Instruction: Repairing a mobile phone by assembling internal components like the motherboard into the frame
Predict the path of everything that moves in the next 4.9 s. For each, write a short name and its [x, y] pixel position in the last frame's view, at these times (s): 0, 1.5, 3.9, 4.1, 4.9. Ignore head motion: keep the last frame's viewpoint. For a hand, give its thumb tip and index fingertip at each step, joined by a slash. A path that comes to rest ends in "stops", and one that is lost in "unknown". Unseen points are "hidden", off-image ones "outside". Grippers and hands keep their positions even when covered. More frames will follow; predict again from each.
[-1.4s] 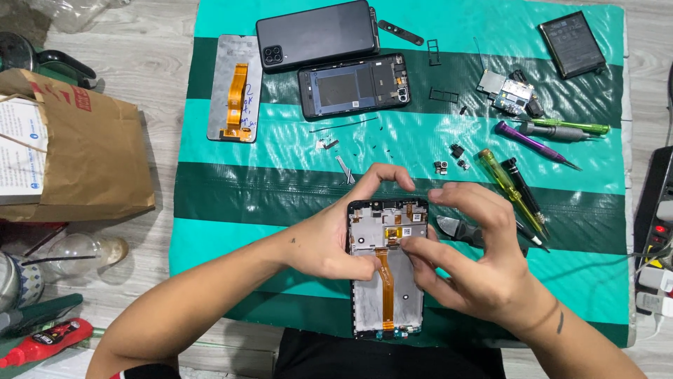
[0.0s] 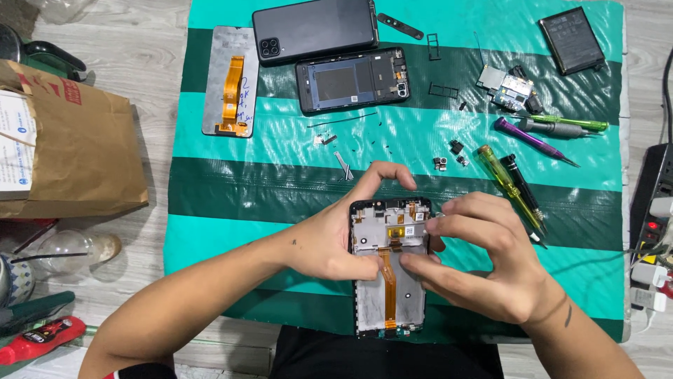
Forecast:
phone frame with orange flex cable: [390, 267] [391, 256] [389, 250] stops
left hand: [394, 270]/[410, 199] [409, 273]/[406, 205] [163, 213]/[163, 222] [163, 218]/[163, 231] [333, 280]/[337, 239]

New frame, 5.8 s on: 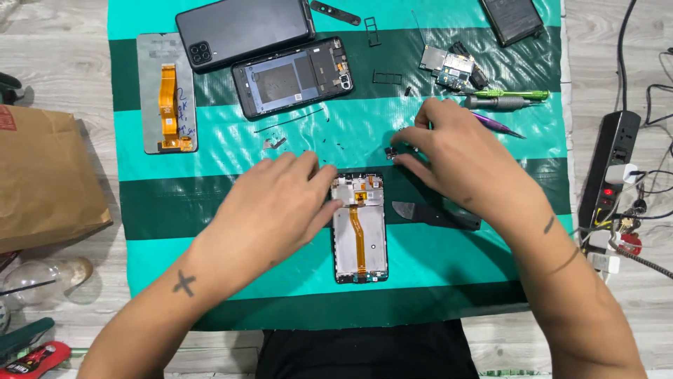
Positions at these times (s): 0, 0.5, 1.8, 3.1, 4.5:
phone motherboard: [447, 66] [447, 66] [425, 38] [349, 184] [347, 192]
large black camera module: [406, 139] [406, 139] [406, 139] [395, 168] [389, 199]
left hand: [341, 208]/[326, 186] [345, 185]/[340, 167] [423, 49]/[439, 8] [354, 186]/[354, 155] [348, 228]/[369, 229]
right hand: [401, 160]/[398, 139] [420, 161]/[419, 149] [446, 154]/[449, 143] [401, 167]/[407, 165] [399, 207]/[399, 209]

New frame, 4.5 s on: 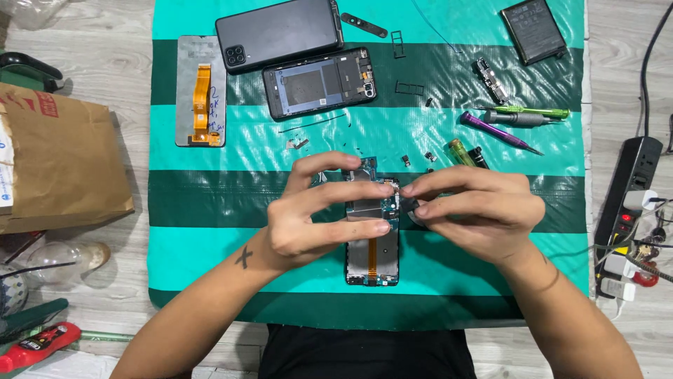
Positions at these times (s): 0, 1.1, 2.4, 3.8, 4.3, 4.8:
phone motherboard: [370, 194] [363, 188] [368, 186] [366, 179] [361, 185] [359, 185]
large black camera module: [409, 203] [410, 197] [395, 209] [401, 202] [407, 199] [397, 202]
left hand: [369, 228]/[388, 230] [369, 213]/[384, 221] [379, 201]/[379, 201] [370, 199]/[390, 186] [377, 204]/[358, 127] [377, 207]/[369, 136]
right hand: [418, 212]/[419, 213] [421, 206]/[422, 183] [398, 211]/[401, 220] [399, 211]/[407, 204] [409, 199]/[418, 192] [406, 215]/[407, 210]

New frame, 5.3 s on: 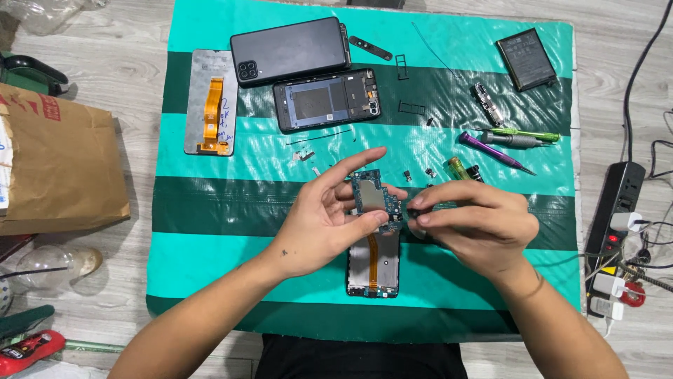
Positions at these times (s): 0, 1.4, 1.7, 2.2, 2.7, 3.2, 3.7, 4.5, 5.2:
phone motherboard: [373, 200] [373, 209] [370, 206] [371, 204] [369, 195] [366, 197] [367, 205] [366, 209] [375, 275]
large black camera module: [413, 214] [421, 220] [403, 219] [398, 220] [394, 211] [391, 209] [397, 215] [392, 221] [400, 253]
left hand: [386, 217]/[386, 151] [379, 210]/[393, 200] [385, 219]/[396, 208] [383, 217]/[393, 212] [373, 212]/[370, 154] [382, 218]/[383, 173] [384, 220]/[377, 194] [382, 222]/[367, 204] [377, 279]/[383, 271]
right hand: [415, 224]/[422, 220] [412, 227]/[436, 215] [403, 233]/[418, 218] [399, 228]/[402, 227] [397, 222]/[400, 218] [402, 226]/[392, 215] [395, 224]/[408, 218] [396, 227]/[402, 225] [412, 260]/[411, 248]

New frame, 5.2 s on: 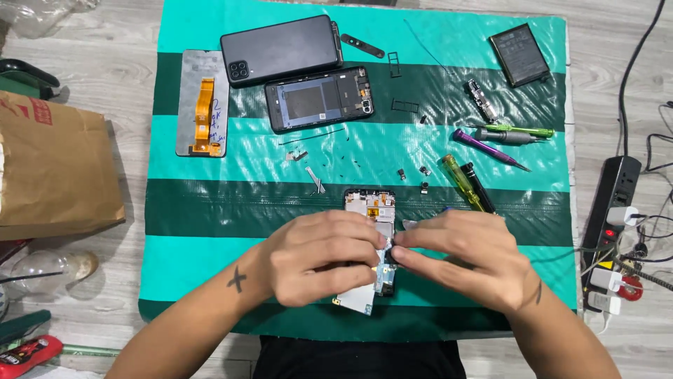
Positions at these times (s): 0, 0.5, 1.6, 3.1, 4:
phone motherboard: [366, 276] [369, 283] [366, 238] [371, 245] [396, 237]
left hand: [367, 280]/[373, 271] [372, 294]/[373, 288] [379, 244]/[375, 224] [380, 248]/[377, 248] [375, 265]/[389, 255]
right hand: [403, 260]/[401, 248] [400, 270]/[410, 255] [404, 246]/[402, 230] [392, 260]/[402, 249] [393, 279]/[397, 264]

